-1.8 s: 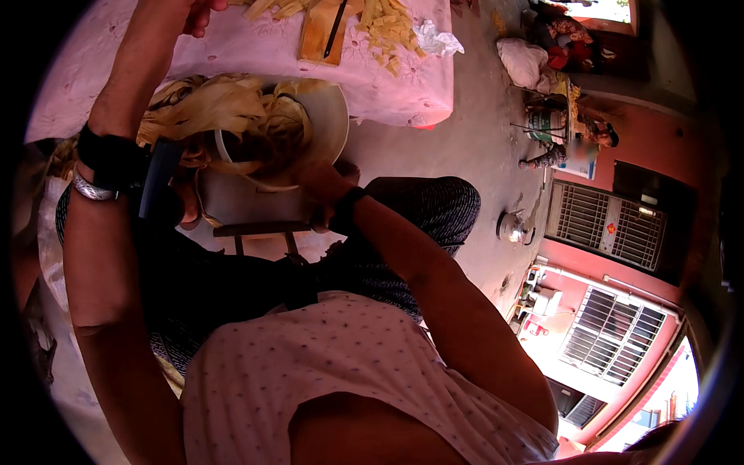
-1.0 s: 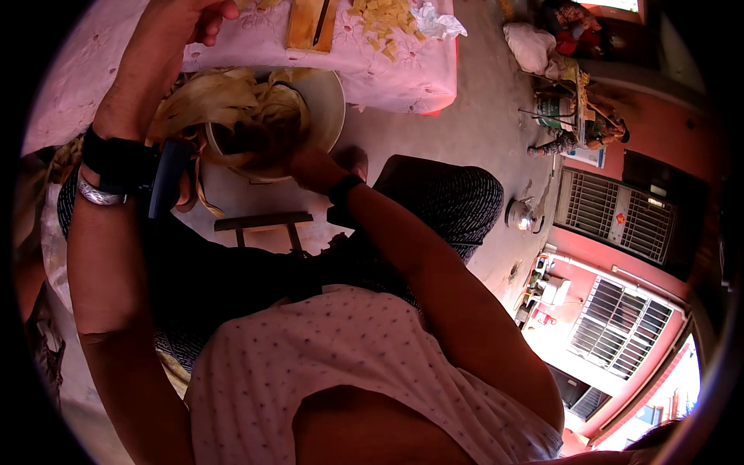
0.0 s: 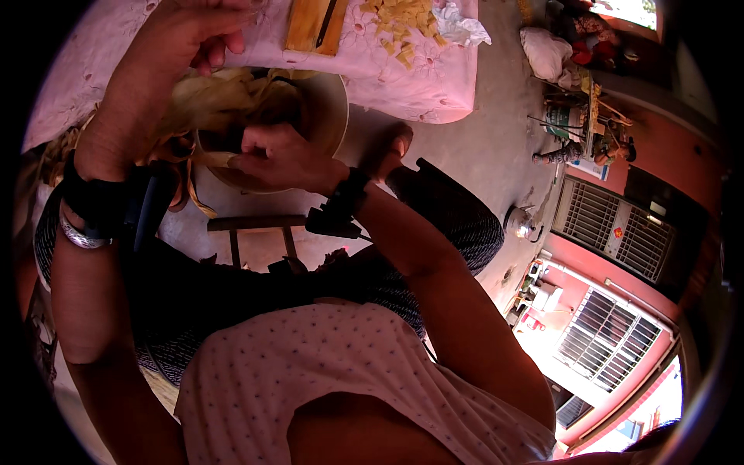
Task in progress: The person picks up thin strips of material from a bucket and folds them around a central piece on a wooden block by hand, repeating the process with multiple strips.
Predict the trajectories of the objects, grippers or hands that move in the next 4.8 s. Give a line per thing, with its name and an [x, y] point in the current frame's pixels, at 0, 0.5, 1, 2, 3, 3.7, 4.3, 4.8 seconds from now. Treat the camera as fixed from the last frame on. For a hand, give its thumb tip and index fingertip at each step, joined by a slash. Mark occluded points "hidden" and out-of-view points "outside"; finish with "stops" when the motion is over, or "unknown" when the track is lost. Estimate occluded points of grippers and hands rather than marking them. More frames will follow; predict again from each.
long pale yellow strip: [216, 159] [307, 14] [409, 74] [347, 72] [365, 19] [346, 30] [324, 28] [317, 40]
left hand: [238, 11]/[245, 23] outside/[262, 2] unknown
right hand: [235, 168]/[250, 159] [335, 99]/[342, 92] [427, 152]/[404, 172] [369, 106]/[359, 122] [380, 49]/[375, 12] [356, 30]/[345, 25] [379, 25]/[381, 25] [330, 57]/[341, 30]

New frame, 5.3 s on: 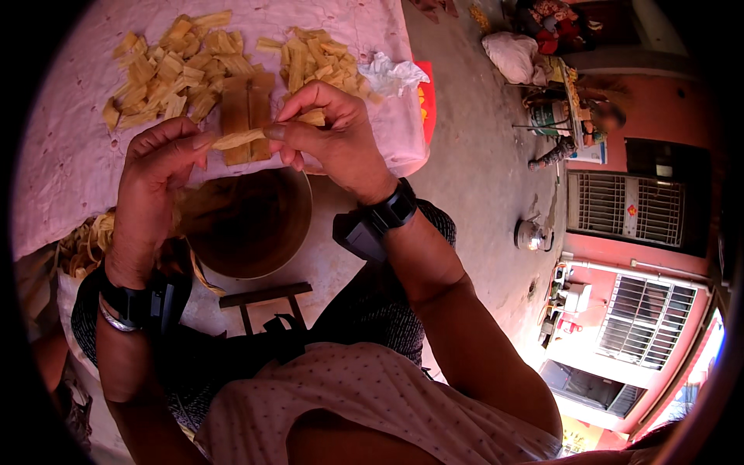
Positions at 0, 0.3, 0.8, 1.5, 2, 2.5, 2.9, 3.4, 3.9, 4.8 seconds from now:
long pale yellow strip: [237, 138] [234, 116] [255, 176] [234, 146] [252, 129] [245, 160] [248, 151] [242, 164] [245, 168] [236, 127]
left hand: [193, 131]/[200, 147] [197, 116]/[193, 134] [245, 156]/[249, 171] [241, 148]/[256, 171] [222, 144]/[237, 127] [231, 159]/[237, 161] [218, 150]/[226, 144] [212, 155]/[221, 158] [210, 171]/[219, 173] [193, 128]/[198, 138]
right hand: [278, 132]/[283, 120] [276, 111]/[282, 105] [254, 147]/[263, 140] [259, 162]/[240, 144] [272, 118]/[260, 117] [259, 162]/[257, 159] [267, 141]/[271, 141] [263, 151]/[276, 163] [268, 148]/[278, 161] [276, 128]/[284, 120]

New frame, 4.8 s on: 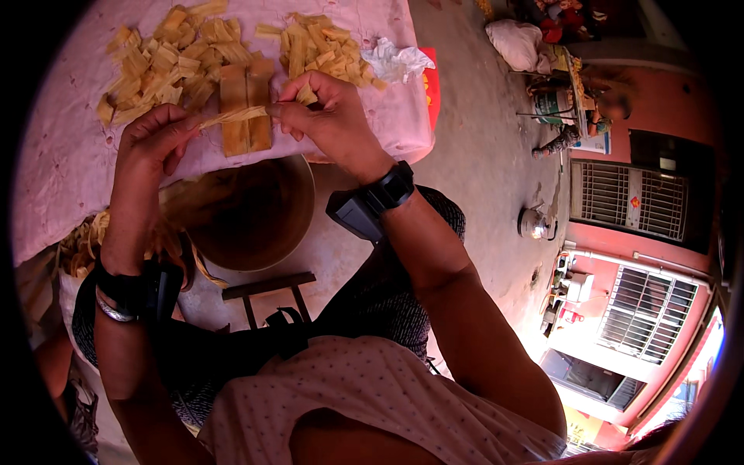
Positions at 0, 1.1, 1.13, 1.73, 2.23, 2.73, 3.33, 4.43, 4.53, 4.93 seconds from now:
long pale yellow strip: [235, 115] [252, 143] [243, 127] [218, 145] [228, 166] [230, 151] [237, 137] [240, 156] [242, 162] [241, 182]
left hand: [190, 118]/[195, 128] [219, 145]/[220, 152] [217, 143]/[220, 150] [203, 133]/[206, 123] [219, 167]/[221, 163] [215, 152]/[217, 137] [219, 150]/[226, 133] [225, 162]/[234, 148] [226, 166]/[236, 154] [229, 170]/[238, 173]
right hand: [277, 115]/[286, 107] [267, 133]/[254, 129] [265, 135]/[246, 130] [239, 163]/[227, 126] [247, 162]/[236, 149] [247, 153]/[243, 127] [271, 149]/[264, 146] [251, 176]/[264, 167] [248, 182]/[266, 170] [251, 184]/[279, 193]

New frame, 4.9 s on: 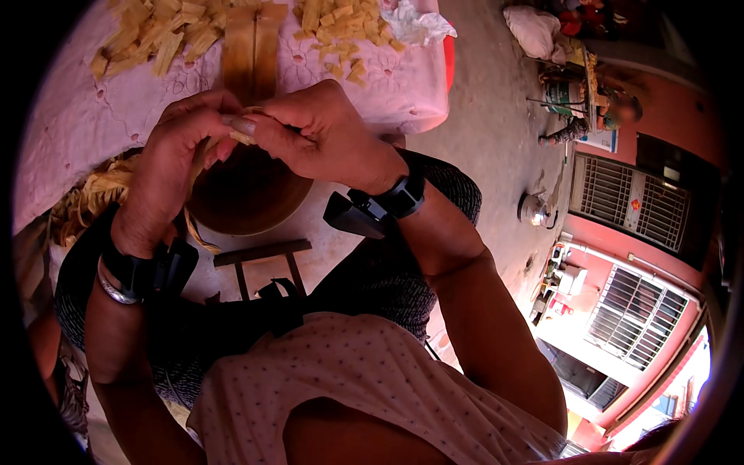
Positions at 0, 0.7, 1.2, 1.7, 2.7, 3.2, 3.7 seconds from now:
long pale yellow strip: [239, 133] [232, 113] [226, 129] [240, 55] [226, 124] [181, 164] [171, 106]
left hand: [227, 118]/[237, 122] [183, 126]/[184, 139] [202, 126]/[212, 133] [197, 56]/[193, 71] [197, 116]/[195, 132] [148, 167]/[143, 185] [158, 135]/[152, 154]
right hand: [251, 135]/[282, 147] [290, 90]/[295, 110] [256, 131]/[260, 112] [285, 49]/[293, 45] [268, 156]/[266, 154] unknown

